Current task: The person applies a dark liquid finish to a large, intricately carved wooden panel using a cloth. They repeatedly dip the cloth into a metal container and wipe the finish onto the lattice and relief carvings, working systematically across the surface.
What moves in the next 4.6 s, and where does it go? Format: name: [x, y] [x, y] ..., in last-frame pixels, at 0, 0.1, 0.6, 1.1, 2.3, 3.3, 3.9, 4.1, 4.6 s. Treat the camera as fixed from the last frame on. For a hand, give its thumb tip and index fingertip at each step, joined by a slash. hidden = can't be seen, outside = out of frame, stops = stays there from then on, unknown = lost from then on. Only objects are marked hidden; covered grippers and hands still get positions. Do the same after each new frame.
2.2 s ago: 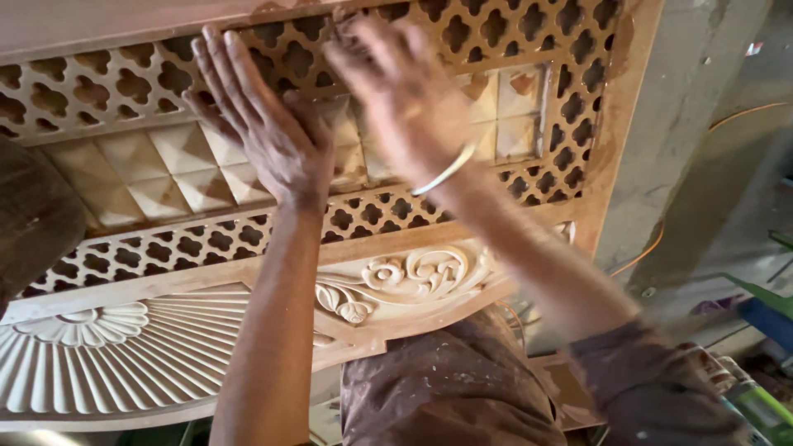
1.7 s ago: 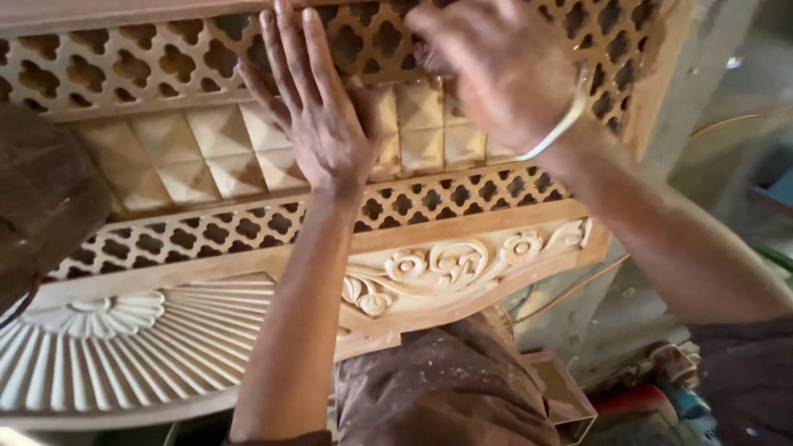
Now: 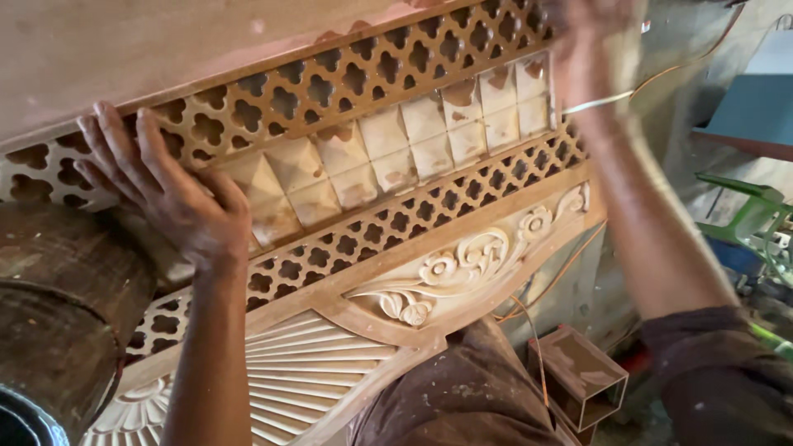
dark stained cloth: [554, 15] [602, 13] [280, 124] [438, 96] [222, 144] outside [126, 265] [182, 256] [298, 238]
open metal can: [62, 325] [62, 325] [62, 325] [62, 325] [62, 325] outside [237, 165] [264, 156] [298, 136]
left hand: [185, 157]/[139, 109] [187, 158]/[142, 106] [199, 157]/[145, 106] [190, 165]/[141, 113] [245, 331]/[192, 309] outside [159, 282]/[53, 251] [196, 283]/[100, 244] [244, 265]/[139, 232]
right hand: [565, 35]/outside [598, 25]/outside [345, 151]/[294, 126] [434, 101]/[422, 87] [242, 177]/[210, 116] outside [175, 242]/[171, 232] [220, 237]/[213, 226] [295, 229]/[273, 215]

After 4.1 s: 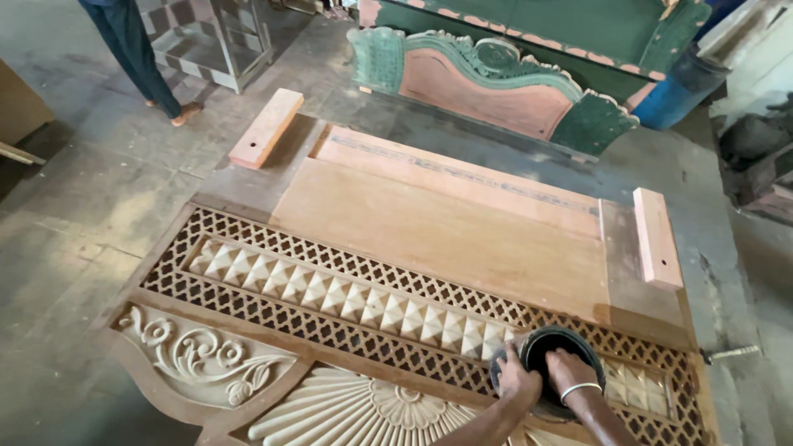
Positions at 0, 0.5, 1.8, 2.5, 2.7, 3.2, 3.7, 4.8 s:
dark stained cloth: [561, 348] [602, 376] [652, 349] [545, 296] [554, 299] [554, 293] [562, 290] [560, 283]
open metal can: [553, 367] [570, 372] [721, 437] stops
left hand: [534, 374]/[504, 340] [561, 380]/[524, 343] [487, 299]/[490, 278] [519, 287]/[514, 269] [520, 289]/[514, 271] [521, 288]/[515, 269] stops
right hand: [552, 365]/[549, 361] [608, 368]/[595, 361] [659, 354]/[654, 338] [549, 304]/[552, 293] [554, 304]/[558, 295] [554, 300]/[555, 289] [556, 289]/[557, 286] [559, 283]/[563, 276]

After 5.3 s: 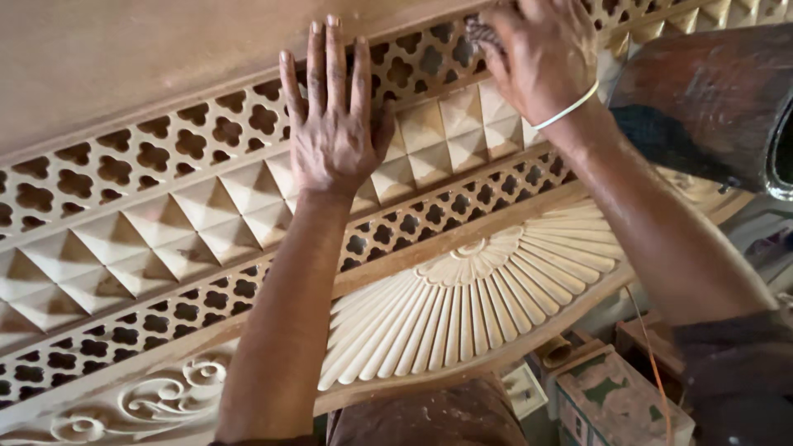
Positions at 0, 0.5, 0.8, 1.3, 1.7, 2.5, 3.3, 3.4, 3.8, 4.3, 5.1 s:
dark stained cloth: [483, 33] [535, 7] [510, 10] outside outside outside [559, 27] [560, 20] [534, 22] [511, 28] [494, 60]
right hand: [485, 46]/[495, 10] [525, 17]/outside [521, 20]/outside [543, 10]/outside [553, 0]/outside [546, 10]/outside [547, 34]/[552, 12] [541, 37]/[547, 13] [531, 46]/[533, 24] [527, 53]/[516, 43] [493, 64]/[495, 51]

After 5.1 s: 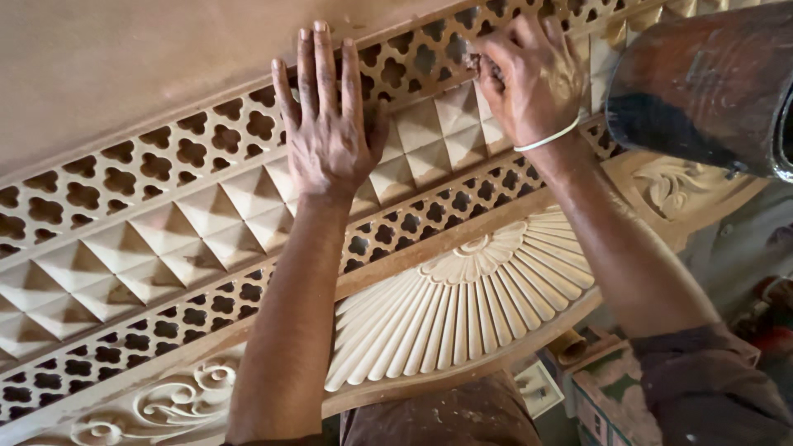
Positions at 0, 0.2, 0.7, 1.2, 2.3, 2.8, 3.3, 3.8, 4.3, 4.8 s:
dark stained cloth: [487, 67] [487, 74] [542, 50] [517, 67] [498, 69] [587, 43] [490, 119] [283, 266] [402, 299] [482, 173]
left hand: [380, 102]/[343, 37] [381, 101]/[343, 39] [384, 101]/[346, 36] [383, 98]/[347, 35] [373, 96]/[342, 37] [363, 102]/[337, 44] [367, 117]/[334, 62] [297, 380]/[254, 342] [347, 386]/[317, 365] [390, 323]/[356, 293]
right hand: [486, 70]/[487, 58] [477, 67]/[490, 63] [517, 54]/[524, 56] [511, 48]/[525, 48] [482, 63]/[502, 32] [566, 48]/[581, 11] [508, 118]/[499, 106] [310, 272]/[298, 243] [410, 301]/[382, 272] [433, 246]/[409, 217]

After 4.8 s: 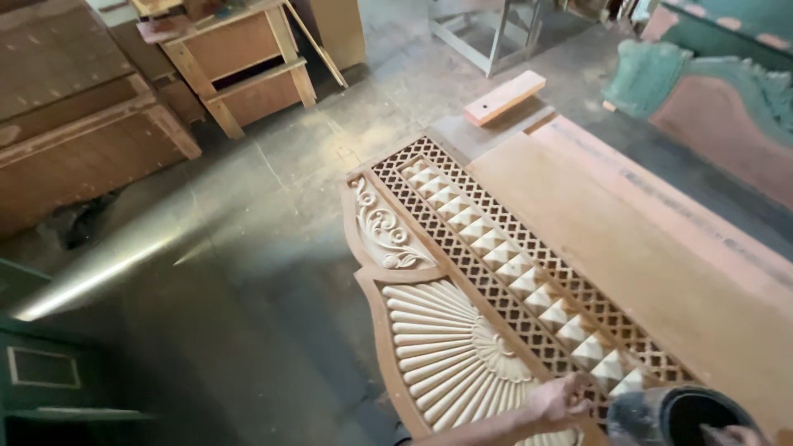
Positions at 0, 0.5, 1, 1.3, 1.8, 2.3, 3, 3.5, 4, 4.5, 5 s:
dark stained cloth: [719, 435] outside outside outside outside [707, 383] [688, 387] [711, 411] [719, 413] [690, 380] [683, 390]
open metal can: [682, 421] outside outside outside [704, 428] [607, 322] [597, 344] stops
left hand: [592, 402]/[586, 382] [691, 420]/[641, 388] outside/[682, 428] outside [631, 430]/[637, 387] [556, 345]/[531, 315] [591, 405]/[593, 405] [659, 387]/[655, 362] [682, 383]/[673, 353] [671, 373]/[661, 345] [665, 370]/[654, 342]
right hand: [646, 424]/[649, 406] [694, 445]/[691, 424] outside outside outside [698, 389]/[707, 380] [690, 392]/[693, 381] [711, 421]/[711, 407] [702, 404]/[706, 393] [691, 392]/[698, 381] [685, 401]/[686, 386]

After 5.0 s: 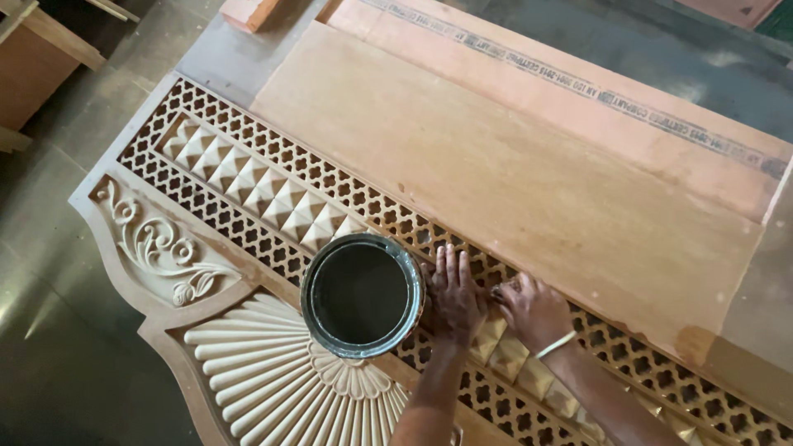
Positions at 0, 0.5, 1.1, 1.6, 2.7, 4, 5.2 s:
dark stained cloth: [501, 295] [539, 306] [539, 316] [523, 314] [501, 295] [512, 269] [436, 325]
left hand: [477, 281]/[460, 252] [470, 286]/[458, 259] [478, 288]/[462, 259] [481, 291]/[465, 260] [476, 288]/[455, 261] [474, 294]/[452, 263] [460, 423]/[463, 387]
right hand: [502, 308]/[504, 287] [529, 311]/[535, 304] [520, 313]/[526, 305] [516, 312]/[524, 307] [508, 309]/[510, 290] [503, 278]/[501, 264] [453, 321]/[438, 299]

